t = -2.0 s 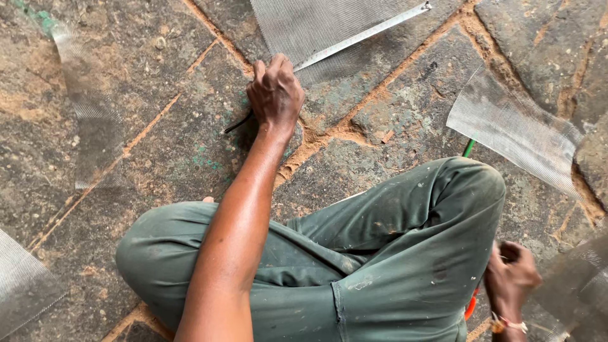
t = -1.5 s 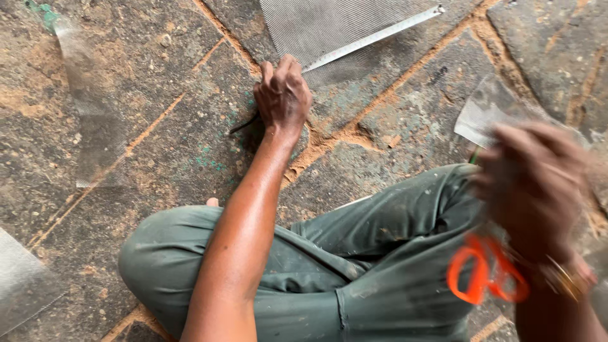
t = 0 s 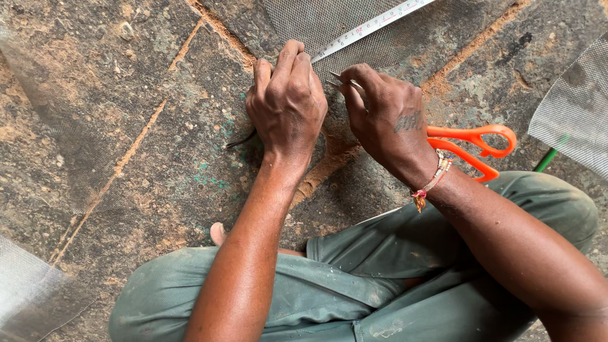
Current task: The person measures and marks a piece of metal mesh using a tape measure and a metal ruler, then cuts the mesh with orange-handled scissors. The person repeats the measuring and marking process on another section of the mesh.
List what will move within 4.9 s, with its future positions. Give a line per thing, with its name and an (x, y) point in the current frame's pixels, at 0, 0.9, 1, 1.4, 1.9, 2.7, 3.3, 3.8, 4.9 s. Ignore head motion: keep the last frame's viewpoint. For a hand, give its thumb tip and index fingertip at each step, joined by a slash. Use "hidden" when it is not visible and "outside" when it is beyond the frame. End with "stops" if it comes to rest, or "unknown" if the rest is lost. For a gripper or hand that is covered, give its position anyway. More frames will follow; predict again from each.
orange-handled scissors: (427, 132) (418, 121) (416, 121) (416, 119) (417, 121) (424, 128) (427, 131) stops
right hand: (342, 85)/(347, 81) (336, 69)/(346, 66) (336, 68)/(346, 65) (335, 68)/(345, 65) (336, 70)/(345, 70) (340, 82)/(350, 81) stops

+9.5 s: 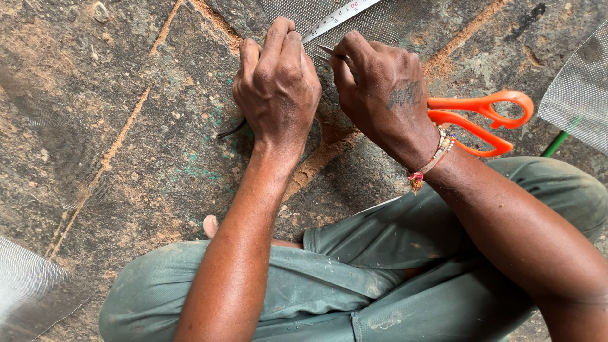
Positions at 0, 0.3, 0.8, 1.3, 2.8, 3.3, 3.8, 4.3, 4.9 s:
white and blue tape measure: (311, 35) (311, 34) (311, 35) (311, 36) (226, 30) (152, 52) (151, 47) stops
orange-handled scissors: (427, 105) (425, 104) (424, 103) (422, 102) (424, 117) stops
large metal mesh sheet: (335, 10) (335, 10) (335, 10) (335, 10) (335, 10) (335, 10) (335, 10) (334, 24) (333, 27)
left hand: (293, 43)/(292, 37) (293, 44)/(292, 34) (294, 42)/(292, 34) (293, 43)/(292, 33) (240, 9)/(243, 15) (214, 37)/(197, 25) (304, 58)/(270, 46) (304, 54)/(295, 55) (305, 55)/(299, 56)

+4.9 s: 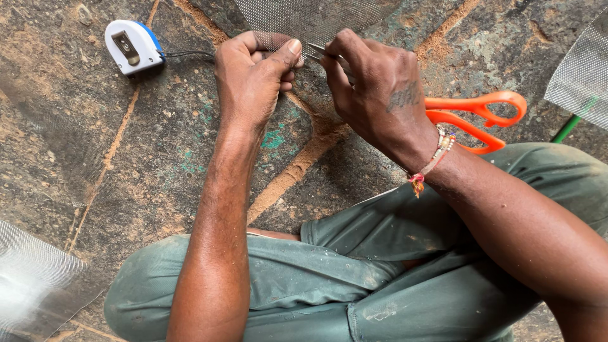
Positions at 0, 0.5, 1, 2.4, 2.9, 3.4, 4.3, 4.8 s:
orange-handled scissors: (424, 104) (435, 113) (415, 103) (407, 113) (376, 180) (358, 129) (342, 95) (345, 95)
large metal mesh sheet: (316, 13) (312, 17) (310, 19) (308, 17) (305, 6) outside outside outside
left hand: (294, 44)/(289, 46) (292, 46)/(290, 48) (291, 44)/(290, 48) (289, 42)/(285, 45) (289, 37)/(287, 40) (290, 30)/(288, 36) stops
right hand: (325, 57)/(336, 57) (342, 97)/(342, 98) (469, 106)/(473, 89) (436, 162)/(439, 132) (413, 257)/(378, 215) (387, 199)/(357, 172) (380, 152)/(353, 138) (376, 154)/(357, 147)

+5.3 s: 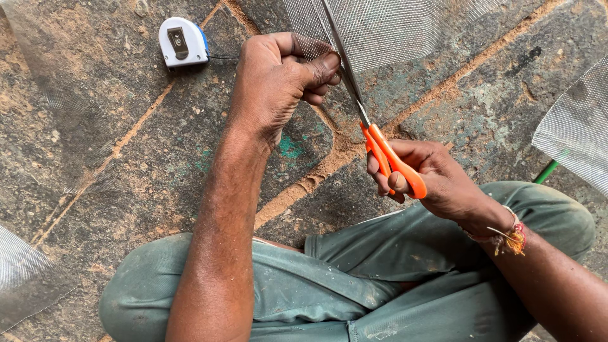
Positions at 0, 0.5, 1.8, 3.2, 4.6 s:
orange-handled scissors: (365, 120) (368, 119) (371, 126) (376, 131) (371, 134)
large metal mesh sheet: (374, 24) (375, 23) (376, 25) (390, 16) (398, 6)
left hand: (335, 56)/(329, 60) (338, 57)/(331, 63) (340, 59)/(330, 64) (334, 50)/(328, 72) (330, 55)/(323, 79)
right hand: (387, 180)/(370, 172) (409, 183)/(371, 171) (397, 194)/(378, 180) (391, 196)/(380, 182) (382, 189)/(380, 186)

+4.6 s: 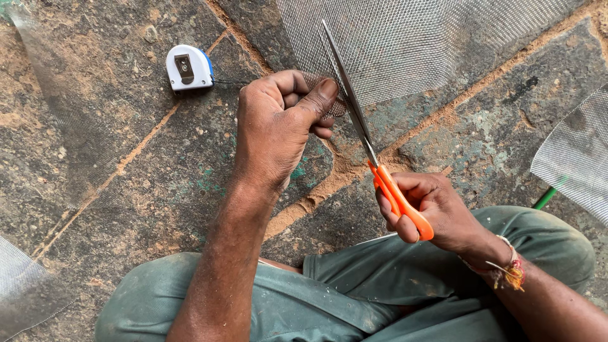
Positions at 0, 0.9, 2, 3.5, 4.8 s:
large metal mesh sheet: (397, 40) (402, 37) (412, 33) (416, 29) (422, 23)
left hand: (331, 84)/(324, 105) (333, 86)/(326, 107) (348, 100)/(346, 109) (335, 85)/(336, 90) (344, 97)/(345, 102)
right hand: (381, 211)/(380, 208) (379, 220)/(381, 211) (375, 210)/(368, 196) (372, 213)/(371, 211) (369, 218)/(369, 210)

